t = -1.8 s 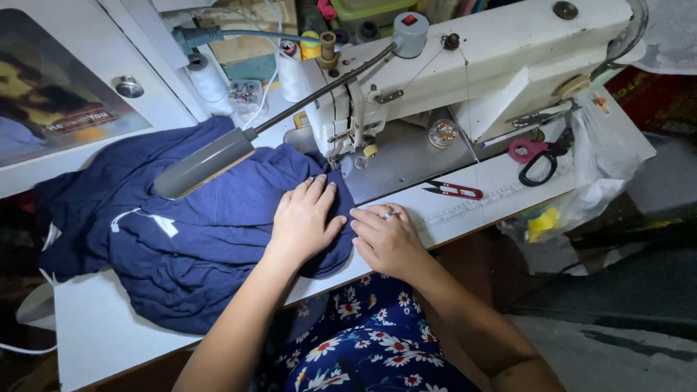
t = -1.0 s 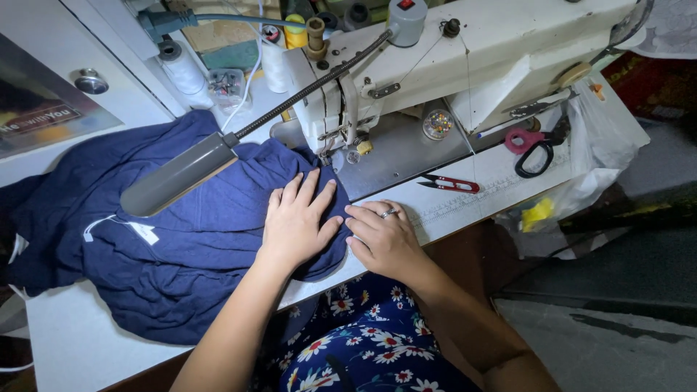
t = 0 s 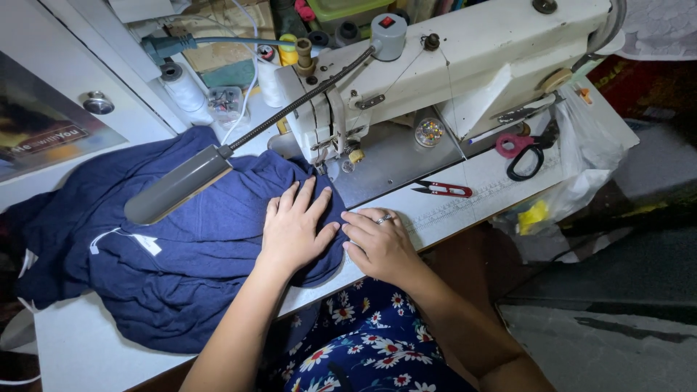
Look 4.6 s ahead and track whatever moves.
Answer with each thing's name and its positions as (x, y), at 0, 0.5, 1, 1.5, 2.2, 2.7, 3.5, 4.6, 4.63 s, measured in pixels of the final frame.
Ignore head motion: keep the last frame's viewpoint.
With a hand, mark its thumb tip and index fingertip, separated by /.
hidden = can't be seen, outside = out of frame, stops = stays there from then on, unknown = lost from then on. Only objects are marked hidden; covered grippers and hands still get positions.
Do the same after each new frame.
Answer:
navy blue garment: (183, 241) (183, 242) (184, 240) (188, 233) (201, 242) (190, 243) stops
left hand: (335, 224)/(328, 191) (335, 221)/(326, 188) (331, 217)/(323, 186) (232, 198)/(176, 198) (243, 223)/(129, 170) (335, 230)/(333, 204) (333, 225)/(330, 197) (307, 254)/(305, 248) (307, 253)/(305, 247)
right hand: (346, 243)/(344, 230) (346, 241)/(346, 231) (360, 164)/(368, 154) (347, 230)/(335, 221) (349, 234)/(339, 229) (349, 237)/(344, 232) (348, 235)/(341, 224) (344, 221)/(332, 215) (343, 222)/(332, 216)

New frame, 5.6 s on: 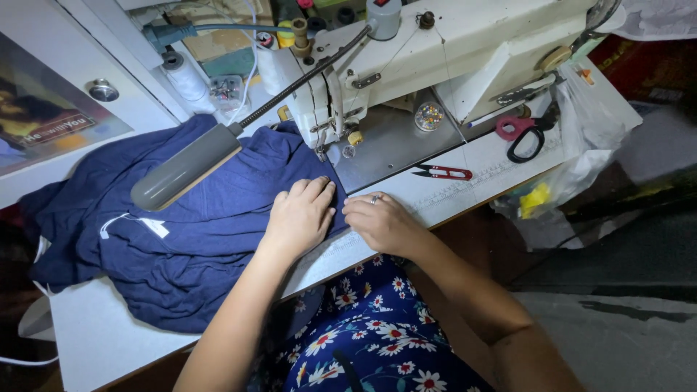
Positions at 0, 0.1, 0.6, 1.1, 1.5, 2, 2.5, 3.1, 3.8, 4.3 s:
navy blue garment: (194, 223) (193, 223) (189, 223) (187, 223) (184, 221) (183, 219) (180, 220) (178, 222) (178, 218) (189, 224)
left hand: (331, 213)/(332, 188) (330, 215)/(333, 187) (328, 213)/(332, 188) (325, 204)/(327, 179) (320, 194)/(320, 170) (313, 179)/(309, 154) (312, 172)/(305, 149) (273, 214)/(286, 192) (271, 210)/(272, 206) (326, 235)/(318, 225)
right hand: (351, 223)/(349, 226) (351, 223)/(349, 225) (349, 220)/(344, 221) (346, 212)/(339, 213) (341, 204)/(336, 205) (341, 192)/(330, 187) (344, 185)/(330, 177) (320, 195)/(316, 191) (320, 210)/(312, 195) (349, 211)/(340, 215)

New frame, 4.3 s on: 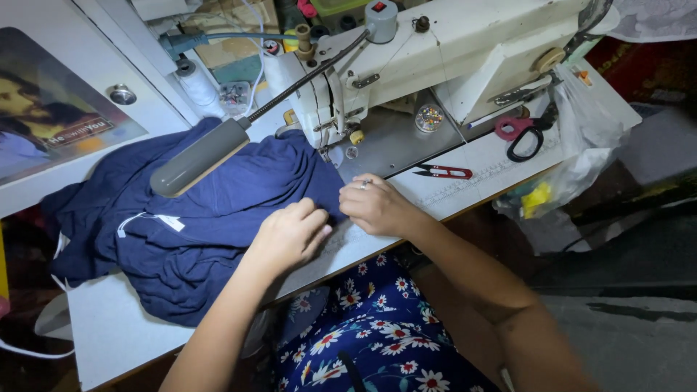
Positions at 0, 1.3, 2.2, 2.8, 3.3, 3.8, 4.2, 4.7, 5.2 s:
navy blue garment: (198, 219) (199, 217) (194, 214) (190, 215) (187, 212) (181, 194) stops
left hand: (328, 230)/(321, 221) (332, 205)/(334, 177) (320, 189)/(317, 161) (314, 176)/(307, 149) (272, 210)/(278, 191) (114, 213)/(110, 172) (262, 210)/(255, 211) (310, 209)/(302, 214) (330, 203)/(333, 183)
right hand: (350, 208)/(342, 212) (347, 207)/(344, 205) (346, 193)/(338, 190) (349, 182)/(335, 175) (340, 181)/(330, 178) (316, 190)/(310, 195) (346, 187)/(342, 190) (333, 207)/(333, 195) (345, 209)/(337, 208)

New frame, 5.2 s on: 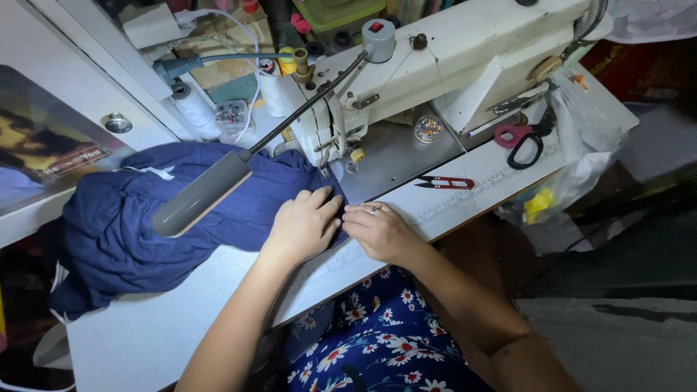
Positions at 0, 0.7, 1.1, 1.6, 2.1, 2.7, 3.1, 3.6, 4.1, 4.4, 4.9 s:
left hand: (336, 223)/(337, 202) (331, 227)/(333, 202) (333, 223)/(331, 196) (330, 210)/(323, 182) (323, 197)/(313, 171) (290, 228)/(294, 218) (314, 226)/(311, 227) (337, 228)/(327, 203) (331, 212)/(331, 192) (330, 211)/(330, 191) (326, 202)/(322, 182)
right hand: (352, 229)/(343, 229) (349, 228)/(338, 227) (349, 223)/(340, 222) (347, 220)/(338, 208) (347, 207)/(336, 194) (345, 197)/(333, 186) (327, 214)/(325, 214) (345, 225)/(342, 227) (346, 221)/(340, 222) (345, 220)/(338, 218) (346, 220)/(338, 210)

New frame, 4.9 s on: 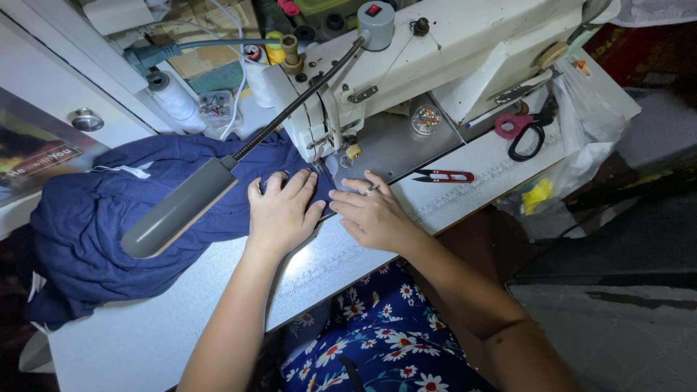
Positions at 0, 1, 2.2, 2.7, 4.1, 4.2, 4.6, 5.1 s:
left hand: (320, 200)/(315, 178) (307, 198)/(303, 173) (292, 194)/(284, 187) (285, 211)/(280, 221) (343, 237)/(329, 197) (342, 234)/(327, 194) (337, 225)/(319, 188) (334, 212)/(312, 175)
right hand: (341, 218)/(333, 208) (337, 198)/(327, 184) (321, 182)/(316, 185) (317, 207)/(313, 193) (345, 217)/(338, 212) (345, 218)/(337, 210) (340, 214)/(332, 203) (339, 201)/(332, 187)

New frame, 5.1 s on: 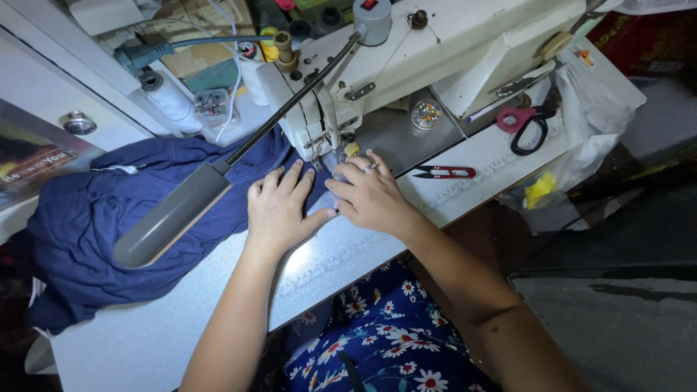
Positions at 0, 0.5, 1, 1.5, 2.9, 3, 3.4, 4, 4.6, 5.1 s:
left hand: (334, 212)/(311, 174) (277, 225)/(283, 205) (229, 183)/(241, 174) (272, 196)/(285, 192) (346, 243)/(334, 200) (345, 242)/(333, 198) (339, 232)/(323, 188) (316, 211)/(307, 180) (290, 193)/(284, 177) (271, 192)/(276, 195)
right hand: (339, 200)/(331, 185) (331, 196)/(322, 192) (290, 218)/(288, 212) (342, 226)/(339, 226) (347, 227)/(341, 222) (345, 228)/(340, 220) (339, 225)/(329, 206) (334, 207)/(326, 195) (324, 192)/(324, 196) (314, 208)/(316, 198)

